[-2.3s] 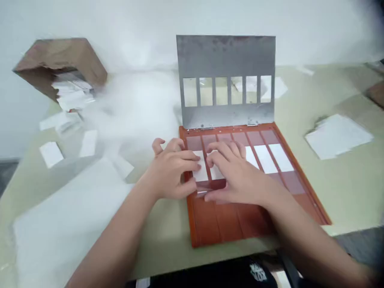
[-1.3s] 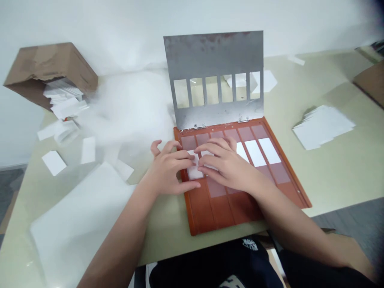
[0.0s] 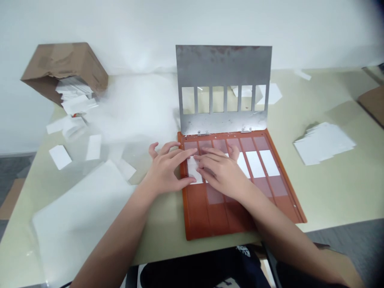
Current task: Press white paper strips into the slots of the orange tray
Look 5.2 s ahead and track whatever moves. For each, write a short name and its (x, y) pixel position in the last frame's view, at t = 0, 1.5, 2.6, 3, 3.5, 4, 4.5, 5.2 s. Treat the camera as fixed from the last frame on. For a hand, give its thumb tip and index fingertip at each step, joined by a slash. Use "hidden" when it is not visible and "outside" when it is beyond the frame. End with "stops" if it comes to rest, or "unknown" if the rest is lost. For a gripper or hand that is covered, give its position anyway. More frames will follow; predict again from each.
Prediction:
left hand: (195, 177)/(195, 152) (216, 202)/(203, 180) (221, 200)/(204, 178) stops
right hand: (201, 167)/(198, 167) (200, 165)/(195, 166) (206, 159)/(193, 148) (200, 159)/(190, 153) (199, 167)/(193, 170) (202, 168)/(195, 173) stops

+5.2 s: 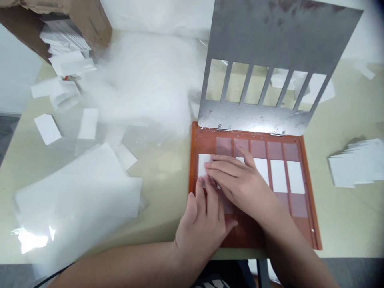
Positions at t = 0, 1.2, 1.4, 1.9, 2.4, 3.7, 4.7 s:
white paper strip in clear film: (204, 166) (206, 171) (202, 170) (202, 178) (203, 183) (204, 183) (366, 177)
left hand: (235, 213)/(216, 185) (207, 172)/(203, 172) (199, 168)/(202, 152) (202, 164)/(200, 156) (202, 161)/(202, 155) (207, 166)/(208, 157) (177, 149)/(171, 130)
right hand: (215, 173)/(206, 175) (224, 168)/(205, 163) (211, 175)/(204, 166) (200, 190)/(204, 159) (194, 205)/(202, 167) (194, 202)/(201, 162) outside/(375, 150)

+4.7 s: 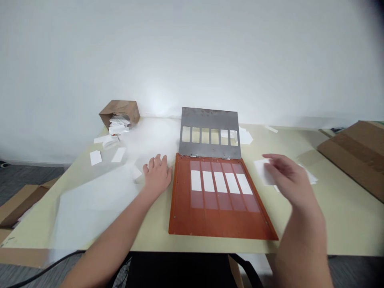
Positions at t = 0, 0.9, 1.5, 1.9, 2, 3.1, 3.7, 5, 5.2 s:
orange tray with hinged metal lid: (215, 184) (215, 184) (216, 185) (216, 186) (217, 185) (232, 188) (232, 189) (224, 187) (221, 187)
left hand: (169, 167)/(166, 158) (173, 157)/(171, 149) (172, 156)/(170, 147) (172, 156)/(170, 146) (173, 156)/(171, 145) (182, 153)/(173, 142) (175, 145)/(171, 135) (170, 161)/(166, 147) (171, 158)/(168, 150)
right hand: (265, 163)/(261, 158) (255, 180)/(252, 171) (244, 184)/(240, 170) (247, 184)/(240, 171) (247, 184)/(241, 170) (269, 186)/(262, 174) (271, 187)/(264, 175) (260, 190)/(258, 173) (255, 191)/(255, 173)

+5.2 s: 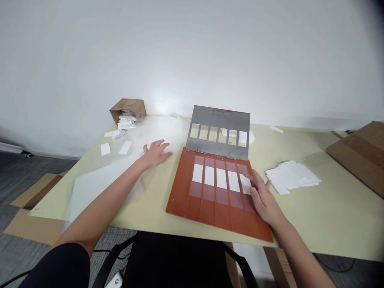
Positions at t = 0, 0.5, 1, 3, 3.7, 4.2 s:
orange tray with hinged metal lid: (217, 182) (211, 183) (201, 182) (195, 181) stops
clear plastic sheet: hidden hidden hidden (121, 143) (117, 154) (107, 161)
left hand: (172, 152)/(170, 145) (178, 163)/(179, 155) (177, 170)/(177, 158) (153, 142)/(151, 143) (113, 140)/(98, 136) (94, 144)/(88, 146)
right hand: (250, 188)/(252, 170) (242, 189)/(247, 171) (231, 187)/(234, 169) (226, 184)/(225, 171) stops

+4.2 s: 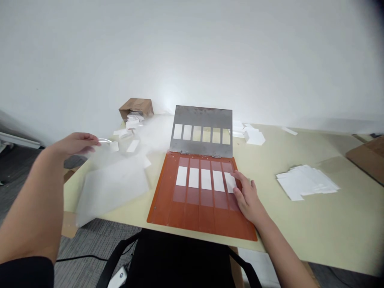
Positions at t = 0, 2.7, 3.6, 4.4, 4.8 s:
clear plastic sheet: (115, 158) hidden (150, 130) stops

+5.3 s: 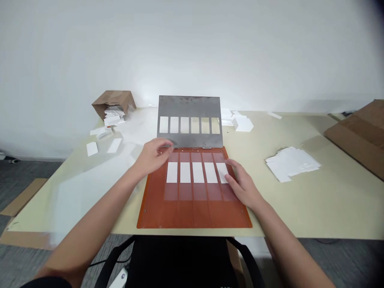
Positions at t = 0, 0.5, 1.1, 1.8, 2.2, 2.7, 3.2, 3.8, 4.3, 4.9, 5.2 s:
left hand: (171, 148)/(173, 146) (168, 153)/(173, 154) (166, 157)/(177, 156) (168, 158)/(175, 159) (169, 158)/(175, 159) (170, 158)/(175, 159) (163, 159)/(176, 158) (163, 159)/(176, 158) (178, 171)/(174, 164) stops
right hand: (225, 174)/(225, 160) (186, 165)/(183, 155) (173, 188)/(174, 166) (177, 185)/(177, 167) (176, 184)/(177, 166) (176, 184)/(176, 165) (177, 185)/(178, 164) (178, 183)/(179, 165) stops

